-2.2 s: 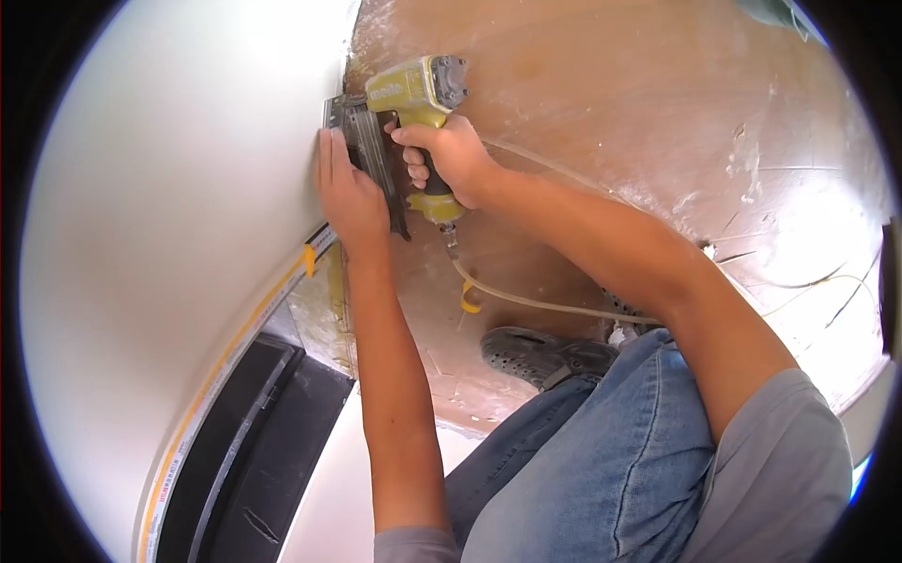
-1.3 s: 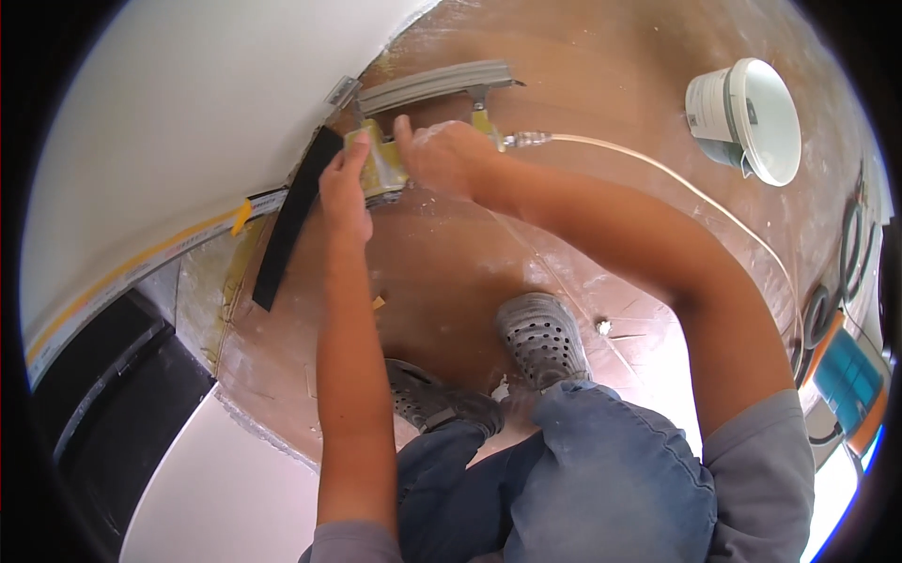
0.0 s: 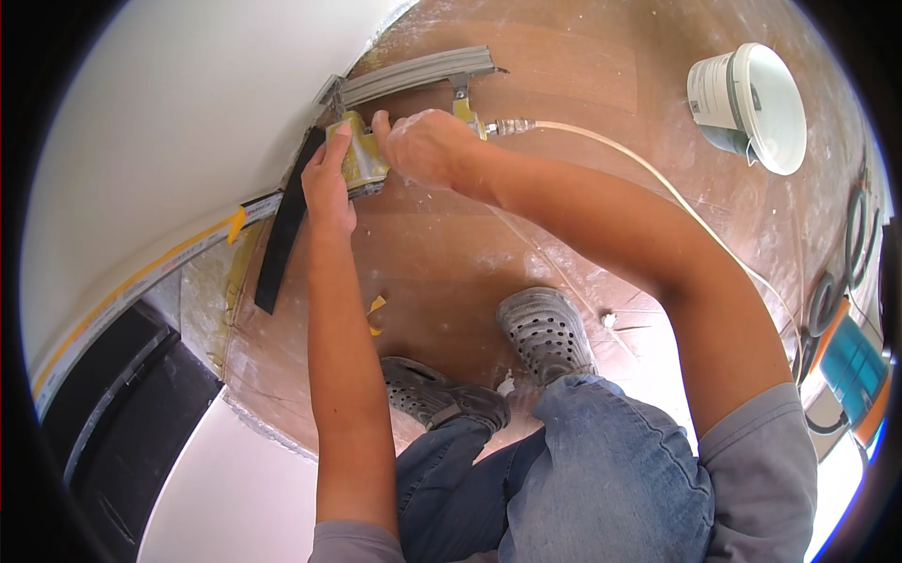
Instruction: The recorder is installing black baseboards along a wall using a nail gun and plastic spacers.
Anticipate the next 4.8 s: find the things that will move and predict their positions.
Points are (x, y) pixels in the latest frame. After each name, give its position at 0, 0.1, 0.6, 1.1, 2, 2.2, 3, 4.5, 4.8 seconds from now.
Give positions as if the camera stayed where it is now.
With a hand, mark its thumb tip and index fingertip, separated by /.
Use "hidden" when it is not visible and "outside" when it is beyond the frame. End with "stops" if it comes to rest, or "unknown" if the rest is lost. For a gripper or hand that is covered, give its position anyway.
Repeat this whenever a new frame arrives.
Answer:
yellow pneumatic nail gun: (397, 120) (396, 118) (445, 144) (451, 145) (472, 143) (545, 179) (745, 201) (805, 113) (805, 113)
black baseboard piece: (287, 222) (287, 222) (287, 217) (281, 233) (305, 192) (300, 209) (328, 234) (615, 140) (629, 145)
left hand: (342, 127)/(352, 129) (340, 127)/(350, 128) (336, 122)/(313, 105) (337, 135)/(317, 107) (303, 267)/(293, 259) (302, 250)/(279, 240) (316, 270)/(303, 265) (605, 154)/(590, 136) (619, 168)/(607, 152)
right hand: (404, 149)/(384, 115) (403, 148)/(383, 114) (461, 174)/(436, 137) (469, 176)/(435, 137) (490, 162)/(456, 125) (562, 207)/(535, 152) (727, 242)/(739, 179) (814, 77)/(816, 61) (718, 10)/(708, 6)

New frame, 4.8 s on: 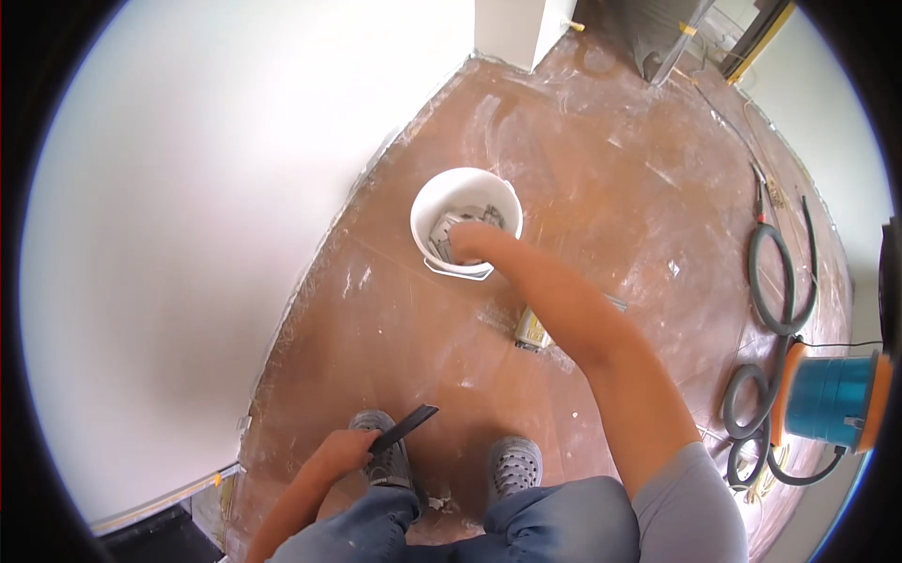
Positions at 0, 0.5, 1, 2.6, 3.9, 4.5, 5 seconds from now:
black baseboard piece: (388, 438) (392, 430) (360, 400) (351, 390) (348, 408) (351, 398) (311, 358)
small gray spacer clip: hidden (460, 229) (407, 260) (361, 349) (363, 360) (369, 359) (358, 298)
left hand: (377, 458)/(375, 446) (388, 442)/(393, 422) (364, 407)/(362, 393) (349, 403)/(343, 391) (357, 414)/(359, 398) (355, 402)/(356, 390) (308, 364)/(302, 360)
right hand: (459, 252)/(457, 248) (469, 229)/(463, 222) (418, 263)/(408, 261) (374, 345)/(369, 339) (365, 379)/(362, 365) (365, 375)/(360, 362) (416, 331)/(414, 311)

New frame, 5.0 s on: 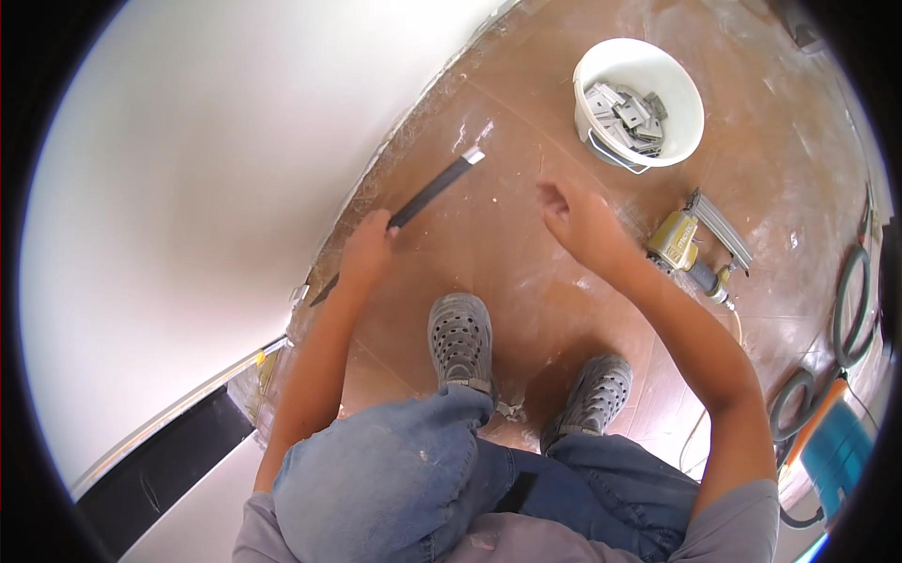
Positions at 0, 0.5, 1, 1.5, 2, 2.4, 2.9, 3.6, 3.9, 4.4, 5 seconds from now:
yellow pneumatic nail gun: (693, 245) (693, 245) (691, 237) (613, 220) (617, 121) (513, 134) (473, 113) (474, 112) (475, 115) (461, 88) (468, 120)
black baseboard piece: (402, 218) (372, 164) (370, 166) (369, 168) (371, 165) (368, 166) (362, 170) stops
small gray spacer clip: (474, 155) (426, 93) (420, 86) (425, 88) stops
left hand: (397, 226)/(389, 220) (367, 176)/(364, 163) (405, 169)/(400, 155) (383, 128)/(398, 138) (381, 126)/(399, 136) (377, 124)/(400, 134) (378, 125)/(404, 131) (380, 126)/(407, 129) (378, 127)/(405, 129) (375, 123)/(401, 129) (376, 128)/(401, 141)
right hand: (554, 210)/(554, 185) (684, 314)/(693, 275) (703, 288)/(719, 234) (631, 285)/(628, 223) (617, 176)/(618, 118) (515, 164)/(495, 129) (478, 154)/(464, 113) (477, 152)/(463, 112) (478, 156)/(464, 116) (495, 121)/(500, 97) (465, 117)/(465, 123)

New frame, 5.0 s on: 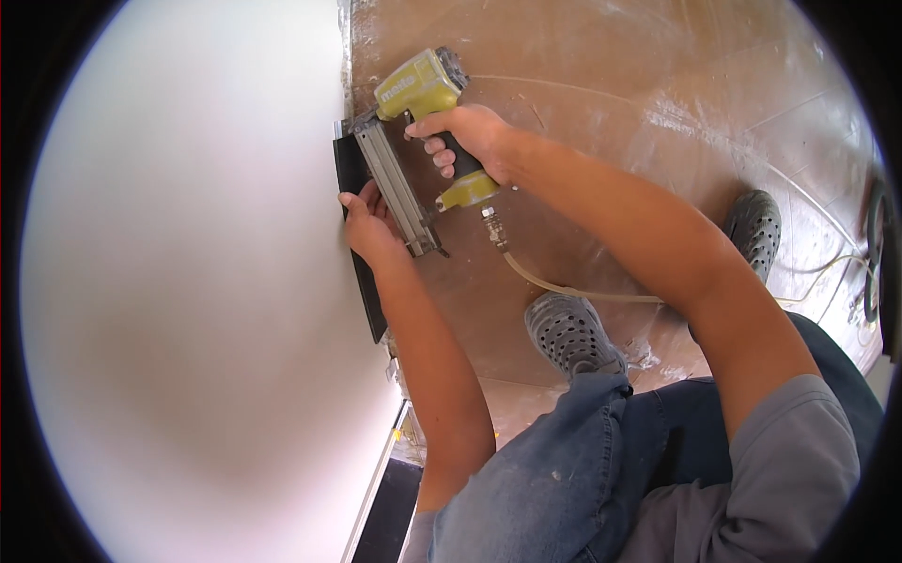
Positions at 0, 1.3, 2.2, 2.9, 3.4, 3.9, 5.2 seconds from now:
right hand: (412, 129)/(417, 133) (408, 134)/(416, 135) (408, 142)/(420, 147) (413, 144)/(421, 149) (408, 143)/(420, 150) (407, 155)/(416, 157) (409, 153)/(417, 156)

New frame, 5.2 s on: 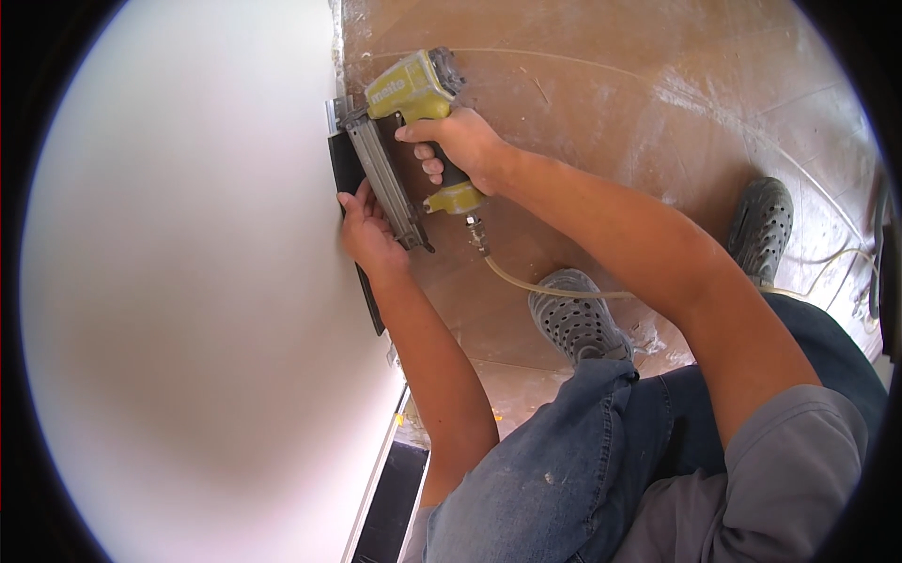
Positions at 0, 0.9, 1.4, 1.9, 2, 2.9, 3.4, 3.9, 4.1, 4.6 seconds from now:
yellow pneumatic nail gun: (411, 129) (496, 124) (822, 101) (835, 120) (822, 104) (826, 113) (843, 107) stops
black baseboard piece: (354, 235) (352, 198) (364, 228) (418, 223) (458, 191) outside outside outside outside outside
left hand: (338, 195)/(371, 178) (362, 144)/(333, 128) (376, 214)/(346, 218) (414, 211)/(403, 205) (448, 202)/(426, 192) outside outside outside outside unknown
right hand: (401, 135)/(410, 137) (486, 126)/(499, 128) (818, 122)/(802, 100) (826, 148)/(841, 109) (816, 142)/(833, 106) (811, 146)/(831, 106) unknown

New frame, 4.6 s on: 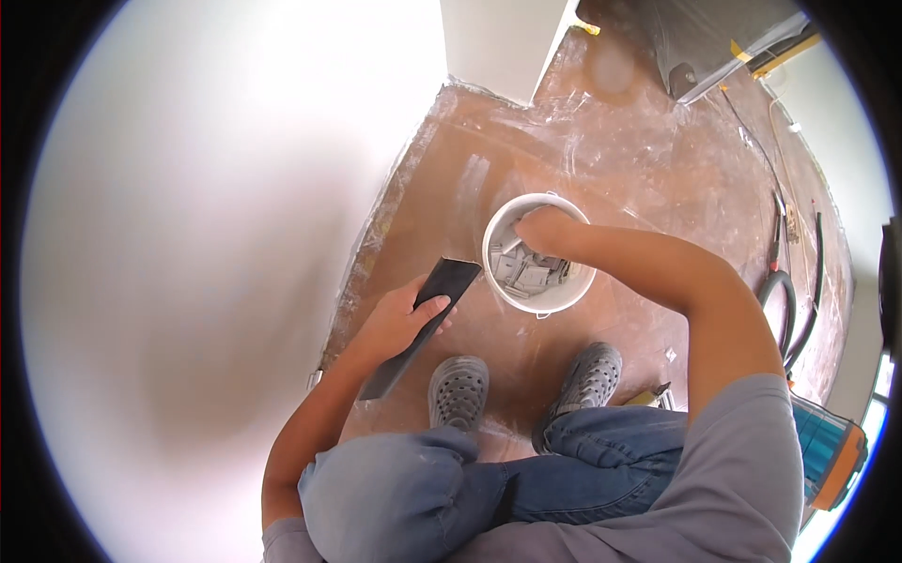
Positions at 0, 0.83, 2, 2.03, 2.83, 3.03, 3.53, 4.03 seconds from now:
black baseboard piece: (420, 324) (467, 304) (473, 333) (473, 335) (468, 326) (469, 322) (468, 316) (468, 314)
small gray spacer clip: (513, 242) (543, 243) (519, 274) (519, 276) (500, 273) (501, 271) (498, 268) (502, 263)
left hand: (443, 298)/(445, 294) (484, 287)/(474, 282) (495, 312)/(494, 298) (496, 315)/(495, 300) (482, 313)/(482, 299) (485, 307)/(481, 296) (485, 302)/(479, 294) (488, 300)/(484, 291)
right hand: (533, 239)/(530, 237) (549, 253)/(538, 244) (516, 295)/(510, 275) (517, 297)/(510, 277) (498, 299)/(490, 281) (499, 294)/(493, 279) (495, 294)/(492, 274) (496, 290)/(497, 268)

